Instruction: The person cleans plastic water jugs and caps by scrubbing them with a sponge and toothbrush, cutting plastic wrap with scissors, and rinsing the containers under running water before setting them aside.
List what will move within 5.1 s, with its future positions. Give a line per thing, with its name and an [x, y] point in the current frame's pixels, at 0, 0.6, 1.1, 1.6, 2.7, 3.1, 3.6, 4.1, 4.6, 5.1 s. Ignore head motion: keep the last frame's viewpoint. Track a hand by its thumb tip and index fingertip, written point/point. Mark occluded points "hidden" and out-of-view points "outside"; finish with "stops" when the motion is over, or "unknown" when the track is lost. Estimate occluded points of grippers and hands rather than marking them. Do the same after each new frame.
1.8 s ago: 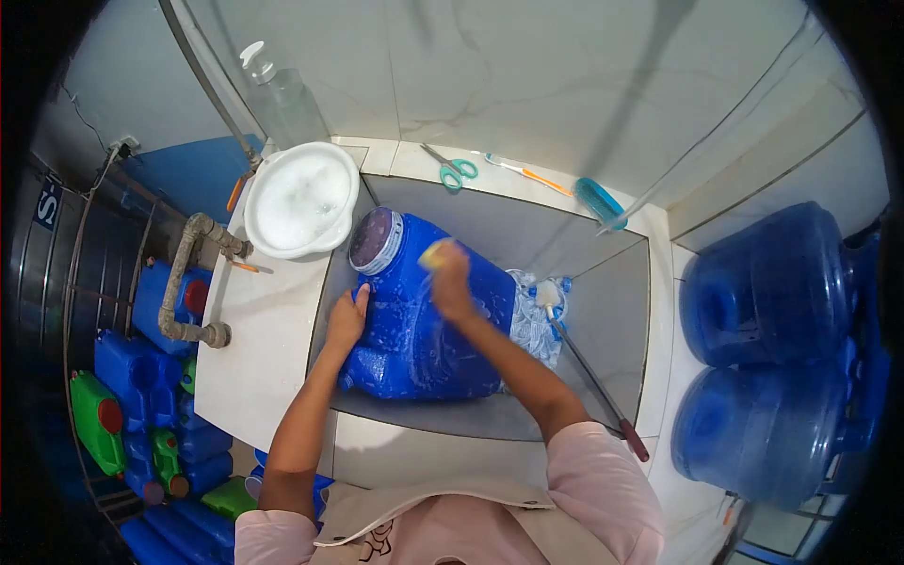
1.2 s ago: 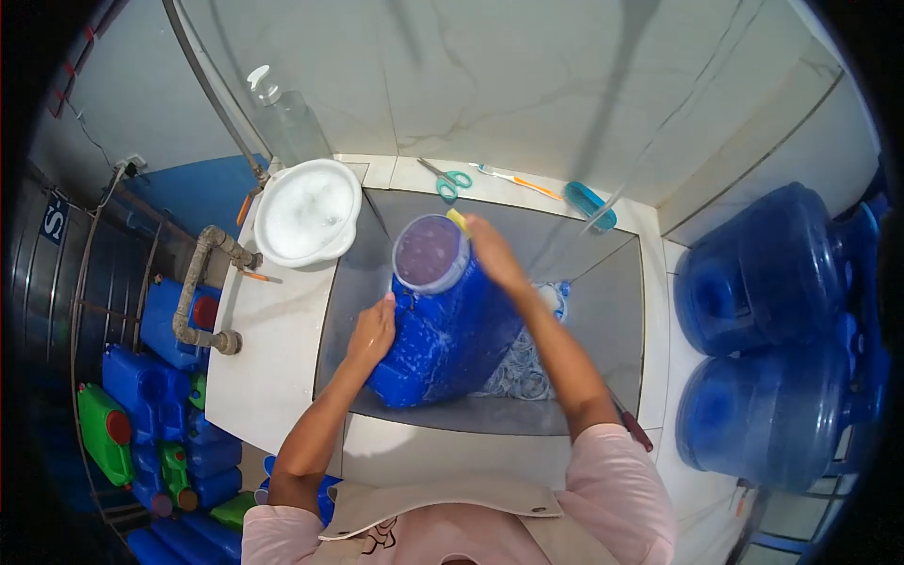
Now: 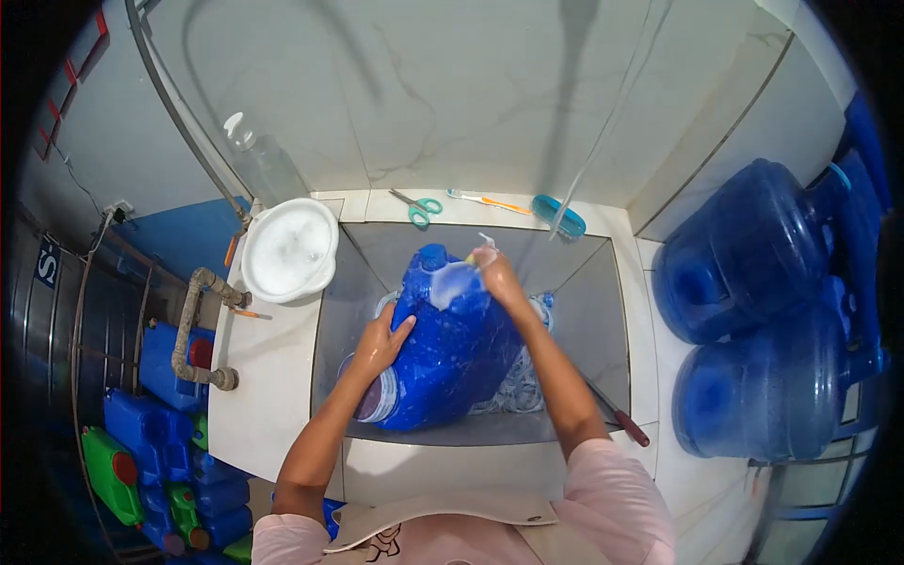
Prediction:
blue plastic water jug: [445, 346] [439, 336] [437, 339] [450, 337] [435, 367] [435, 348] [473, 344] [513, 317] [515, 313] [473, 334]
yellow sponge: [473, 258] [480, 344] [495, 340] [447, 342] [402, 269] [302, 253] stops
large purple screw lid: [373, 394] [367, 378] [376, 383] [394, 385] [436, 302] [423, 269] [515, 263] [587, 282] [589, 271] [516, 258]
small blue cap: [432, 256] [402, 246] [394, 245] [417, 240] hidden hidden hidden [442, 265] [457, 248] [382, 326]
white and blue plastic lid seal: [387, 395] [375, 379] [390, 385] [411, 387] [436, 328] [427, 301] [508, 296] [568, 293] [572, 279] [506, 284]
left hand: [411, 318]/[400, 309] [391, 300]/[387, 303] [388, 293]/[380, 299] [406, 287]/[391, 271] [417, 346]/[391, 348] [409, 328]/[392, 333] [477, 319]/[454, 314] [538, 285]/[529, 270] [533, 266]/[535, 256] [473, 301]/[455, 291]
right hand: [472, 250]/[473, 247] [469, 349]/[489, 337] [490, 344]/[488, 342] [447, 355]/[439, 343] [407, 284]/[394, 273] [455, 233]/[446, 233] [542, 233]/[537, 239] [543, 211]/[531, 219] [542, 217]/[533, 223] [547, 226]/[541, 234]

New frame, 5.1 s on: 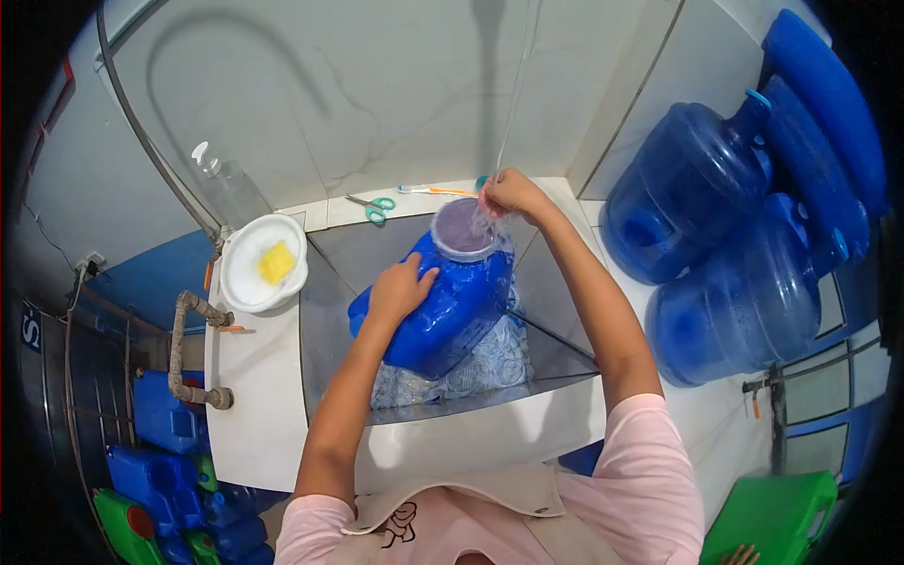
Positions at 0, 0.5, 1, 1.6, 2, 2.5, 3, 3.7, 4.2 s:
blue plastic water jug: [441, 304] [464, 290] [499, 350] [484, 352] [493, 356] [515, 367] stops
teal-handled scissors: [373, 206] [373, 206] [373, 206] [371, 212] [472, 236] [469, 302] [453, 378] [433, 382] [435, 387]
large purple screw lid: [465, 227] [513, 232] [575, 350] [581, 344] [572, 357] [589, 357] stops
small blue cap: [357, 309] [380, 252] [401, 293] [430, 347] [451, 384] [449, 390] [393, 361] [381, 343] [386, 348]
white and blue plastic lid seal: [460, 253] [505, 249] [559, 352] [563, 329] [560, 359] [570, 364] stops
left hand: [434, 272]/[417, 268] [462, 243]/[453, 229] [467, 382]/[472, 358] [444, 393]/[417, 374] [454, 399]/[444, 377] [462, 387]/[435, 383] [406, 363]/[394, 354] [390, 347]/[382, 337] [395, 352]/[388, 344]
right hand: [486, 194]/[482, 202] [485, 190]/[478, 199] [458, 213]/[452, 220] [379, 216]/[384, 210] [470, 235]/[478, 244] [464, 316]/[472, 314] [460, 367]/[457, 403] [441, 365]/[440, 408] [442, 380]/[442, 415]

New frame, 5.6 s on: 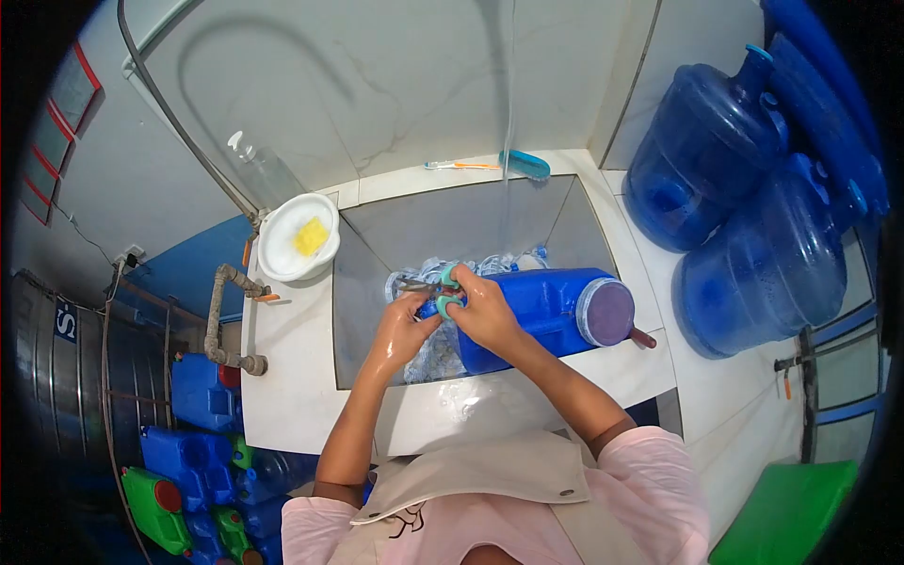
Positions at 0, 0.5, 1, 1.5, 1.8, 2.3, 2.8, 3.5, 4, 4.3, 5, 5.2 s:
blue plastic water jug: [534, 315] [534, 315] [534, 315] [500, 325] [432, 343] [419, 341] [423, 340] [429, 333] [425, 340] [432, 334] [441, 331] [441, 331]
teal-handled scissors: [439, 288] [434, 279] [490, 234] [600, 270] [531, 286] [435, 312] [485, 340] [490, 348] [428, 276] [473, 335] [457, 231] [491, 199]
large purple screw lid: [607, 312] [607, 312] [607, 312] [587, 320] [498, 337] [453, 345] [451, 347] [454, 348] [454, 354] [450, 350] [382, 312] [400, 280]
small blue cap: [427, 307] [432, 316] [389, 291] [306, 326] stops
white and blue plastic lid seal: [583, 312] [583, 312] [583, 312] [553, 329] [458, 359] [414, 346] [437, 321] [448, 319] [474, 354] [444, 323] [349, 297] [390, 251]
left hand: [434, 314]/[435, 296] [433, 321]/[442, 320] [386, 289]/[387, 276] [295, 319]/[291, 317] [466, 313]/[467, 300] [445, 367]/[420, 346] [457, 340]/[425, 317] [456, 339]/[422, 314] [468, 347]/[442, 312] [458, 346]/[431, 315] [363, 302]/[368, 308] [367, 244]/[361, 247]
right hand: [449, 302]/[451, 281] [438, 297]/[441, 285] [490, 240]/[495, 226] [591, 269]/[592, 276] [514, 296]/[516, 290] [418, 320]/[431, 304] [467, 345]/[470, 323] [467, 343]/[473, 322] [415, 272]/[411, 277] [459, 342]/[473, 315] [444, 239]/[457, 245] [491, 211]/[506, 206]

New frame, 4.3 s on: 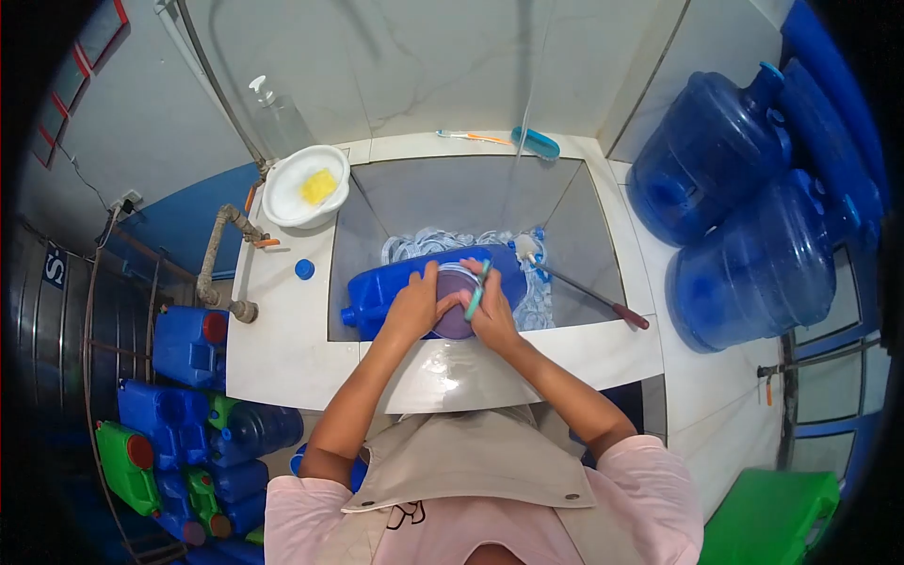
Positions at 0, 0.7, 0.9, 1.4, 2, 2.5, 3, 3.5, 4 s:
teal-handled scissors: [479, 287] [471, 189] [502, 169] [509, 197] [464, 201] [448, 208] [419, 179] [452, 145] [442, 173]
large purple screw lid: [453, 301] [393, 251] [407, 231] [406, 224] [442, 188] [435, 184] [419, 204] [410, 204] [380, 184]
white and blue plastic lid seal: [453, 268] [364, 228] [402, 201] [407, 242] [425, 164] [418, 160] [401, 169] [449, 174] hidden
left hand: [459, 301]/[435, 268] [374, 241]/[377, 250] [378, 194]/[370, 198] [379, 212]/[375, 211] [439, 186]/[435, 176] [430, 184]/[428, 174] [422, 196]/[421, 186] [399, 220]/[397, 207] [376, 201]/[367, 181]
right hand: [464, 292]/[480, 268] [458, 194]/[469, 202] [502, 178]/[516, 177] [503, 188]/[495, 196] [464, 184]/[465, 218] [440, 203]/[449, 230] [432, 182]/[433, 162] [459, 157]/[462, 144] [439, 170]/[449, 163]

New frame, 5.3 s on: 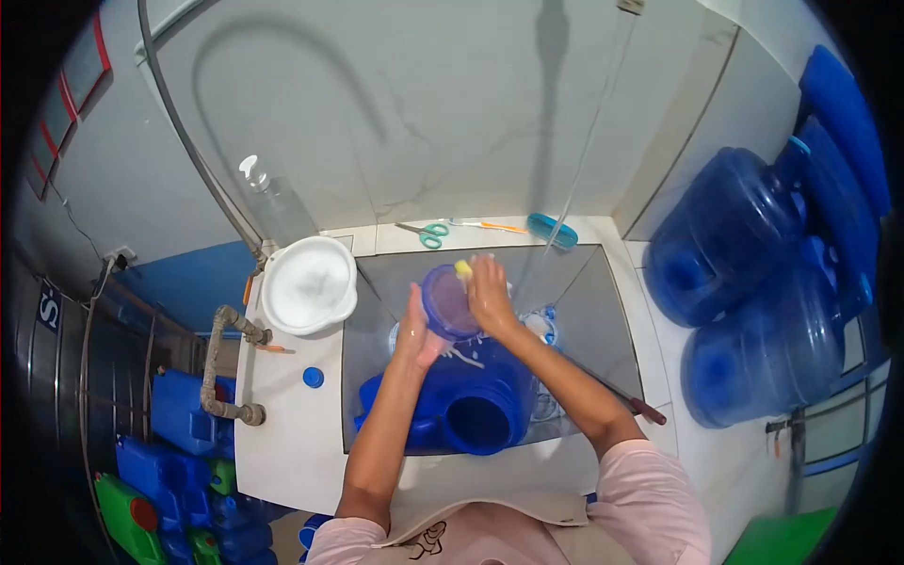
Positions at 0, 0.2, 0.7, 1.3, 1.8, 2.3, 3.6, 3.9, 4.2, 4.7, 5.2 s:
blue plastic water jug: [455, 398] [455, 398] [455, 398] [455, 398] [441, 401] [461, 381] [436, 357] [432, 364] [431, 369] [459, 361] [462, 352]
yellow sponge: [465, 270] [432, 295] [605, 307] [492, 321] [476, 390] [470, 354] [437, 396] [490, 363] [440, 296] [463, 259] [504, 285]
large purple screw lid: [453, 301] [472, 296] [565, 327] [483, 315] [372, 372] [310, 388] stops
left hand: [417, 283]/[451, 280] [429, 284]/[456, 283] [539, 281]/[531, 290] [473, 289]/[481, 286] [334, 363]/[338, 355] [406, 393]/[386, 367] [384, 338]/[383, 357] [378, 343]/[378, 362] [377, 344]/[378, 363] [421, 339]/[418, 348] [437, 320]/[422, 296]
right hand: [461, 288]/[460, 267] [444, 301]/[446, 278] [587, 308]/[592, 299] [495, 325]/[499, 314] [475, 407]/[479, 394] [475, 365]/[462, 360] [445, 394]/[439, 384] [486, 365]/[487, 358] [444, 304]/[442, 300] [474, 269]/[468, 259] [496, 293]/[504, 281]

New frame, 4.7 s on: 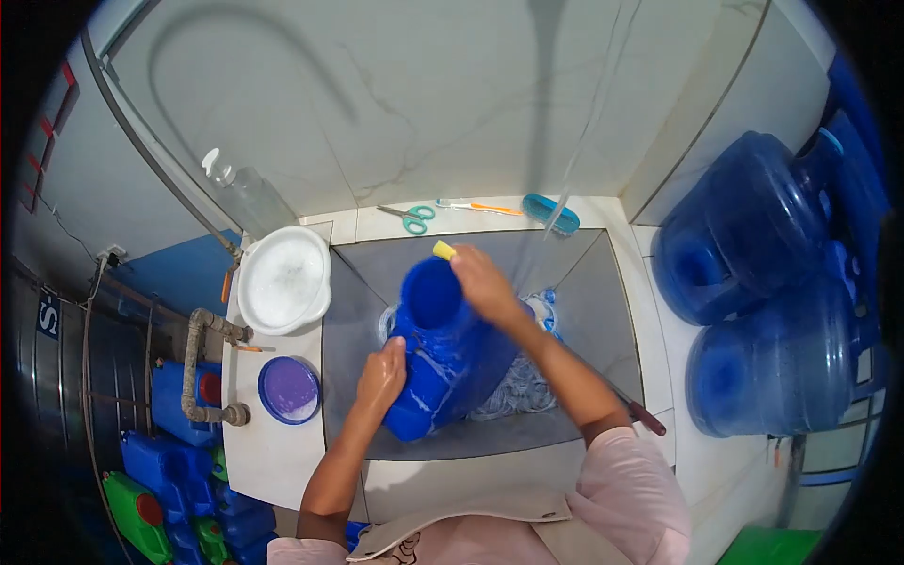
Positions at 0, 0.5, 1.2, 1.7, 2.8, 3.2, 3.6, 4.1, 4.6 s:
blue plastic water jug: [449, 353] [455, 344] [450, 345] [495, 339] [504, 415] [482, 457] [481, 445] [466, 431] [467, 427]
yellow sponge: [445, 251] [495, 277] [491, 331] [563, 276] hidden hidden hidden hidden hidden
left hand: [399, 341]/[398, 349] [417, 320]/[401, 293] [410, 320]/[389, 296] [489, 327]/[458, 303] [507, 490]/[500, 483] [468, 552]/[465, 554] [479, 544]/[472, 545] [484, 454]/[484, 448] [467, 454]/[460, 451]
right hand: [455, 264]/[450, 251] [484, 287]/[494, 272] [477, 345]/[485, 338] [568, 286]/[555, 284] [520, 433]/[511, 431] [528, 405]/[519, 396] [488, 387]/[480, 380] [553, 410]/[548, 397] [525, 433]/[510, 423]

